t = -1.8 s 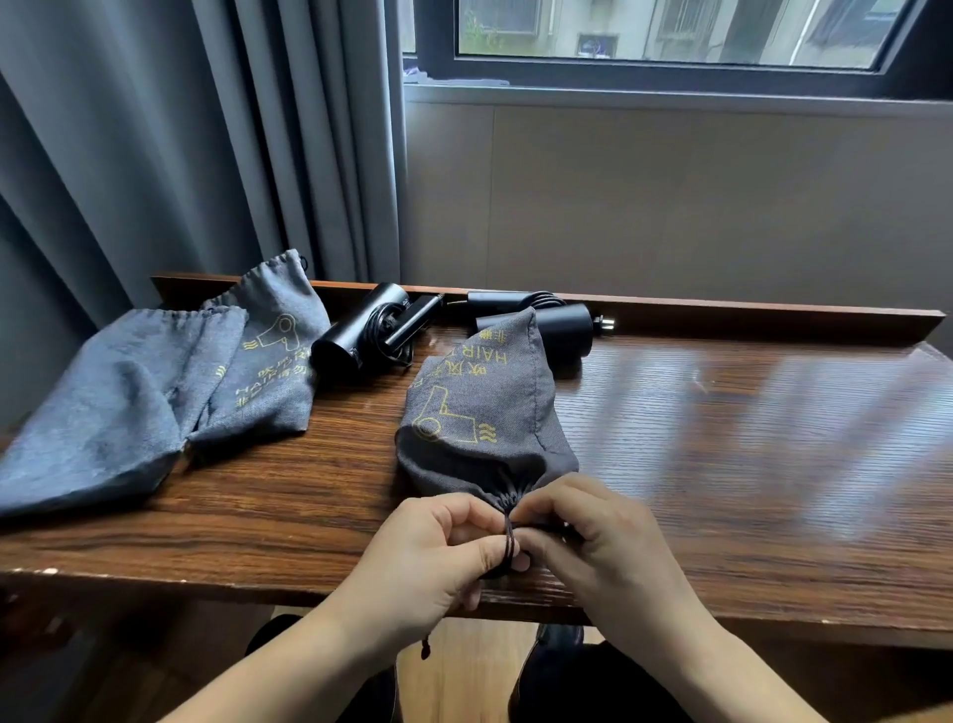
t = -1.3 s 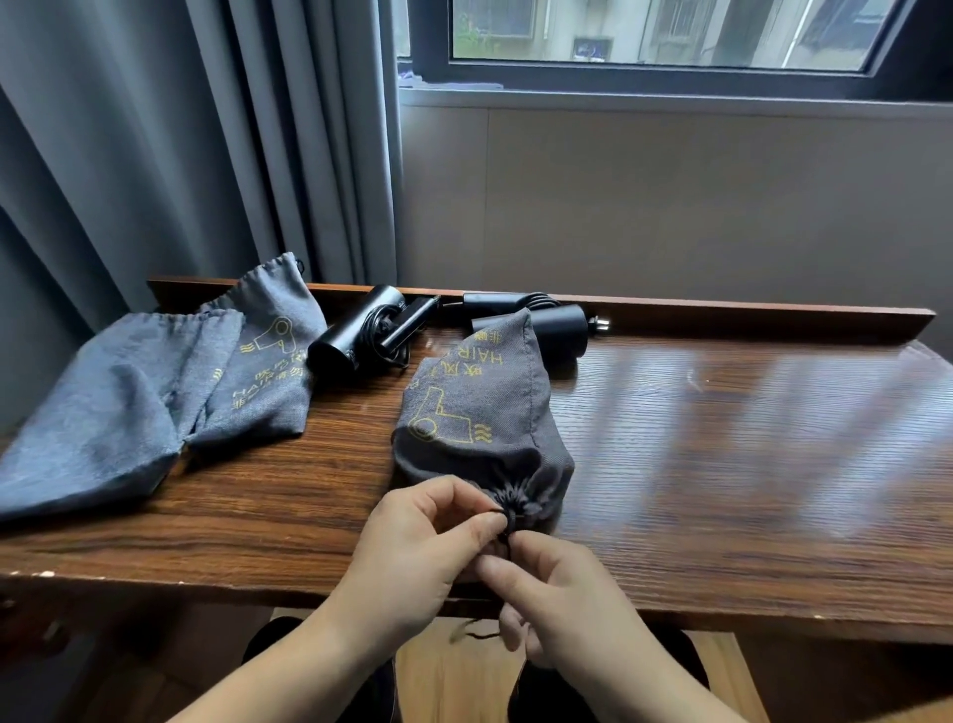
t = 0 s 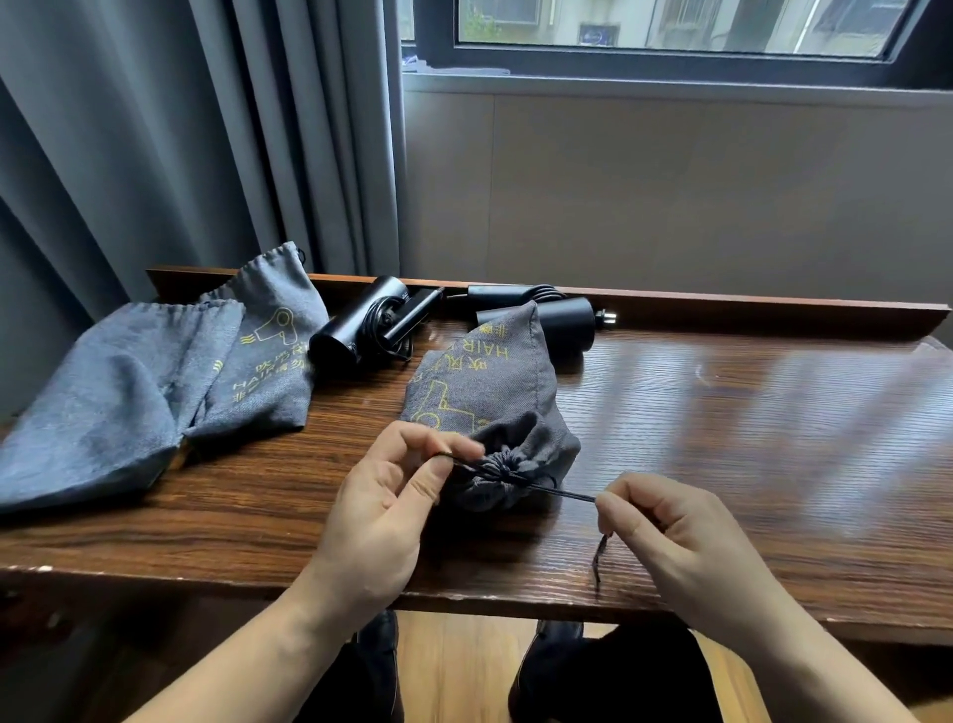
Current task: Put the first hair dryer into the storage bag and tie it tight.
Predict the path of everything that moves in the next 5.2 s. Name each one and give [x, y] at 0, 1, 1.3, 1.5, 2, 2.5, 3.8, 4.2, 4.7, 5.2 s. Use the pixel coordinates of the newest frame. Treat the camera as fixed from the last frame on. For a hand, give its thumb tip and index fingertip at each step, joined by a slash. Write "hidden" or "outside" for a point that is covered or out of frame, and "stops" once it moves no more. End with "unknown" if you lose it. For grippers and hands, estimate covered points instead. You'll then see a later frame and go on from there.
left hand: [450, 453]/[450, 457] [502, 479]/[522, 479] [504, 477]/[505, 476] [503, 474]/[494, 476] [515, 471]/[495, 460] [505, 499]/[481, 489] [508, 493]/[517, 472] [508, 507]/[517, 497] [526, 525]/[501, 516] [478, 497]/[480, 492]
right hand: [597, 495]/[612, 535] [559, 408]/[548, 399] [502, 504]/[507, 485] [519, 494]/[519, 495] [506, 511]/[512, 515] [518, 496]/[531, 507] [512, 512]/[525, 526] [514, 514]/[525, 526] [504, 506]/[510, 515] [518, 500]/[528, 514]

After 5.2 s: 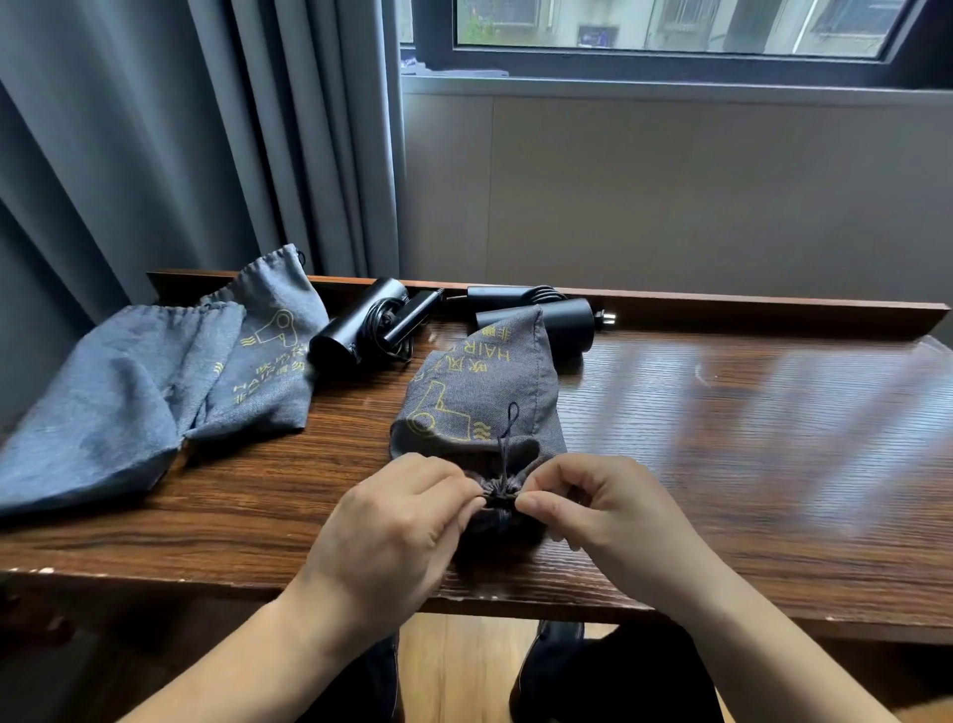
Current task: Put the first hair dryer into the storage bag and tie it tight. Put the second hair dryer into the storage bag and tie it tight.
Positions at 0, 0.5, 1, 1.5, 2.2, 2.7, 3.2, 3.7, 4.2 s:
filled gray drawstring bag with yellow print: [478, 414] [478, 417] [490, 424] [609, 405] [715, 359] [722, 366] stops
gray drawstring bag with yellow print: [264, 352] [264, 352] [264, 352] [264, 352] [264, 352] [264, 352] [264, 352] [258, 337] [316, 281]
black folded hair dryer: [549, 319] [549, 319] [549, 319] [549, 319] [549, 319] [508, 315] [520, 374] [531, 428] [551, 417]
left hand: [478, 498]/[480, 493] [425, 538]/[428, 542] [455, 483]/[465, 424] [559, 450]/[557, 403] [471, 429]/[460, 395] [468, 425]/[461, 402] [464, 427]/[459, 409] [304, 410]/[283, 369] [276, 298]/[298, 265]
right hand: [518, 500]/[528, 514] [536, 502]/[546, 510] [546, 492]/[568, 486] [526, 523]/[550, 419] [693, 392]/[711, 334] [511, 363]/[507, 288] [522, 430]/[518, 354] [520, 496]/[528, 395] [538, 481]/[547, 385]

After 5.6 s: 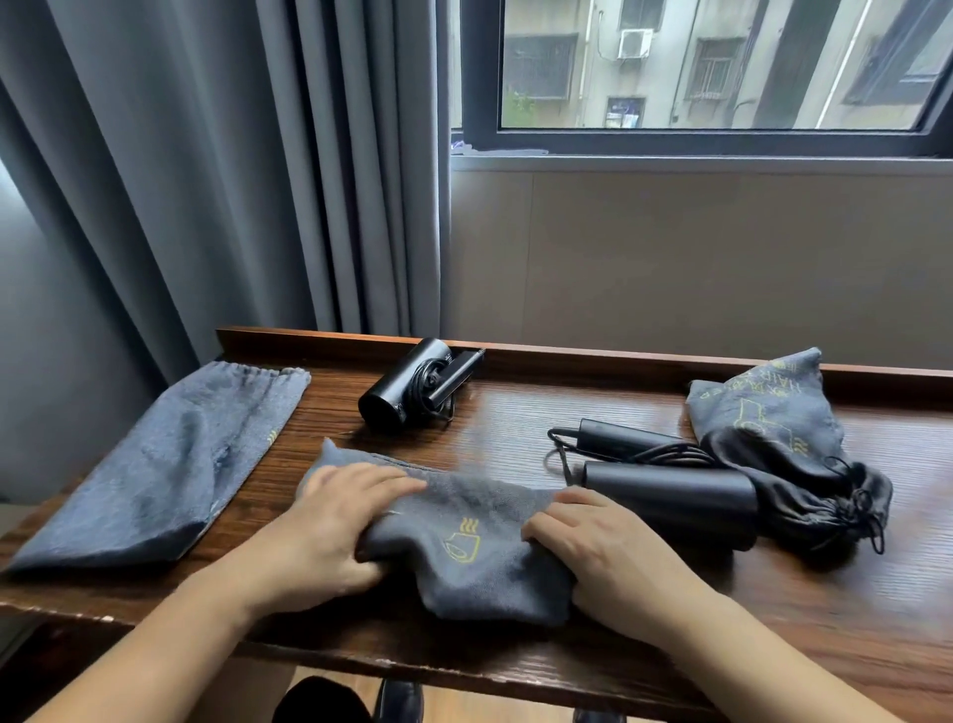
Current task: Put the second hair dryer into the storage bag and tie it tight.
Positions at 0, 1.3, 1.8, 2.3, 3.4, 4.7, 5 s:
gray drawstring bag with yellow print: [454, 537] [439, 457] [447, 460] [454, 482] [436, 461] [463, 457] [464, 456]
black folded hair dryer: [663, 484] [663, 484] [663, 484] [663, 484] [663, 484] [660, 523] [658, 517]
black hair dryer with wrapped cord: [418, 385] [418, 385] [418, 385] [427, 349] [350, 391] stops
left hand: [379, 559]/[421, 490] [408, 494]/[422, 487] [422, 568]/[419, 492] [438, 417]/[437, 373] [471, 522]/[456, 498] [467, 525]/[473, 495] [470, 525]/[475, 494]
right hand: [579, 565]/[538, 551] [499, 526]/[488, 508] [536, 532]/[514, 521] [538, 544]/[505, 545] [505, 467]/[514, 475] [702, 572]/[658, 471] [694, 565]/[668, 461]

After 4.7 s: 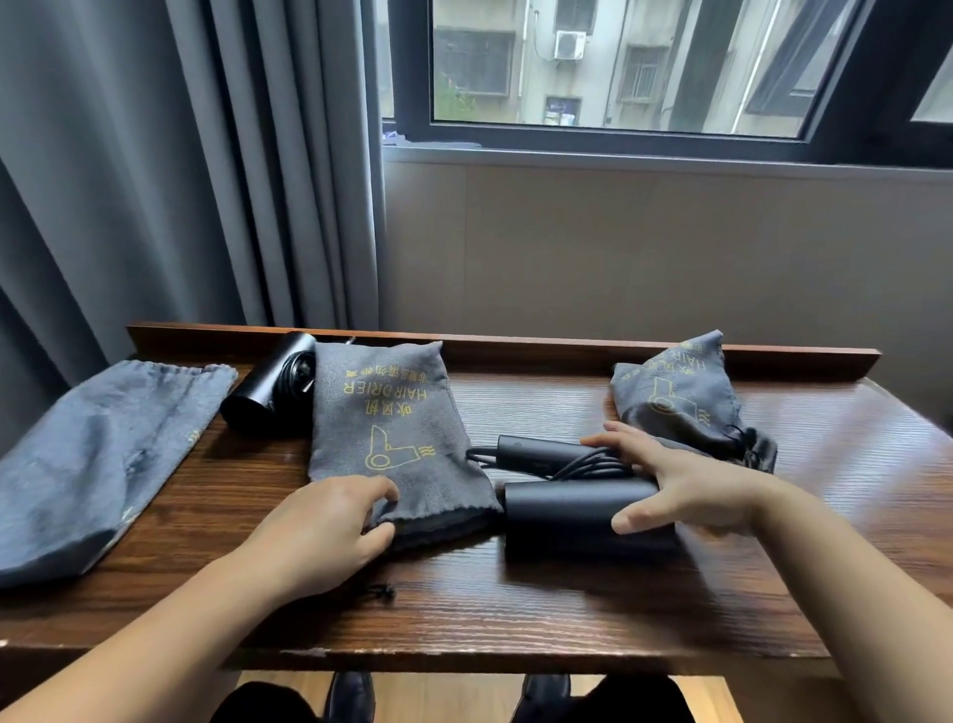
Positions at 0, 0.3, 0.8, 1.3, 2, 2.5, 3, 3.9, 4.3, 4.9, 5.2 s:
gray drawstring bag with yellow print: [395, 443] [395, 442] [396, 442] [391, 437] [402, 415] [399, 420] [402, 420] [394, 405] [436, 396] [432, 415] [435, 440]
black folded hair dryer: [581, 492] [581, 488] [575, 501] [572, 494] [534, 481] [530, 469] [531, 471] [491, 494] [532, 476] hidden hidden
left hand: [402, 510]/[408, 480] [404, 509]/[410, 480] [390, 509]/[382, 500] [407, 437]/[393, 458] [438, 457]/[437, 449] [414, 499]/[408, 499] [382, 498]/[414, 487] [459, 424]/[461, 427] [480, 491]/[474, 490] [524, 476]/[524, 475] [468, 539]/[454, 478]
right hand: [616, 532]/[580, 445] [610, 527]/[591, 436] [608, 576]/[576, 436] [636, 574]/[576, 426] [544, 499]/[547, 424] [539, 491]/[548, 418] [537, 504]/[559, 406] [492, 561]/[503, 417] [487, 487]/[555, 431] [489, 495]/[484, 492] [474, 527]/[487, 485]

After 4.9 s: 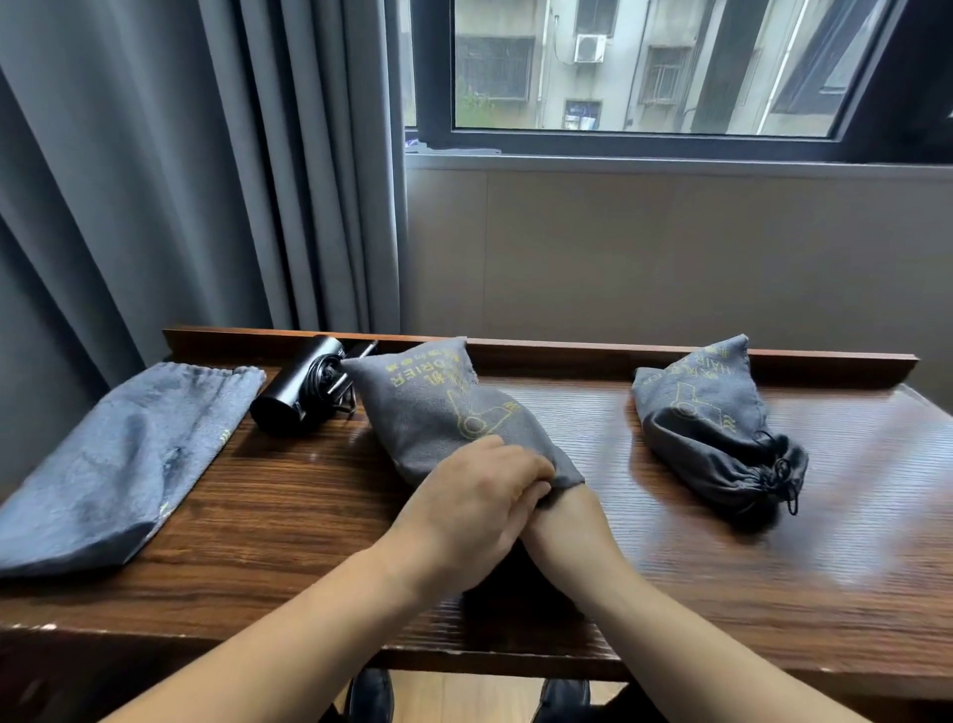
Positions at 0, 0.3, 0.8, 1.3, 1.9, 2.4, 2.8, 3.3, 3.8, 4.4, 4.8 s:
gray drawstring bag with yellow print: [454, 417] [456, 442] [462, 437] [506, 439] [510, 350] [501, 306] [496, 368] [501, 446] [499, 445] [504, 435] [505, 436]
left hand: [544, 478]/[544, 478] [489, 541]/[475, 480] [427, 543]/[463, 489] [414, 489]/[424, 496] [397, 238]/[395, 261] [396, 200]/[412, 220] [395, 370]/[402, 392] [398, 504]/[343, 530] [453, 538]/[441, 484] [423, 493]/[382, 527] [469, 527]/[450, 504]
right hand: [510, 497]/[504, 494] [495, 529]/[507, 488] [542, 499]/[526, 461] [576, 494]/[597, 507] [642, 236]/[619, 252] [610, 211]/[593, 215] [585, 353]/[566, 349] [592, 529]/[617, 546] [541, 567]/[564, 527] [590, 502]/[638, 527] [561, 554]/[575, 527]

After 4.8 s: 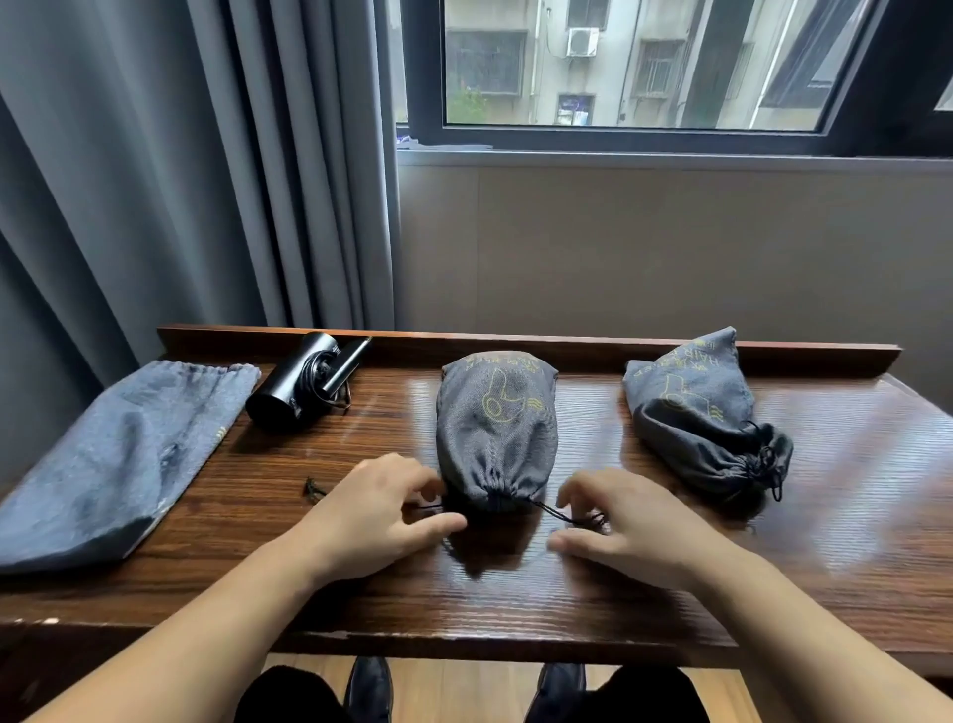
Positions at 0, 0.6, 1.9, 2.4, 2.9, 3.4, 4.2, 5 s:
left hand: [463, 516]/[444, 496] [470, 477]/[431, 504] [491, 506]/[497, 516] [502, 530]/[493, 560] [498, 537]/[490, 563] [503, 536]/[496, 556] [501, 520]/[496, 540] [474, 506]/[480, 531]
right hand: [552, 541]/[567, 516] [544, 474]/[586, 502] [531, 552]/[527, 503] [527, 536]/[489, 530] [528, 578]/[503, 548] [494, 516]/[521, 513] [506, 526]/[532, 537] [610, 462]/[591, 478]

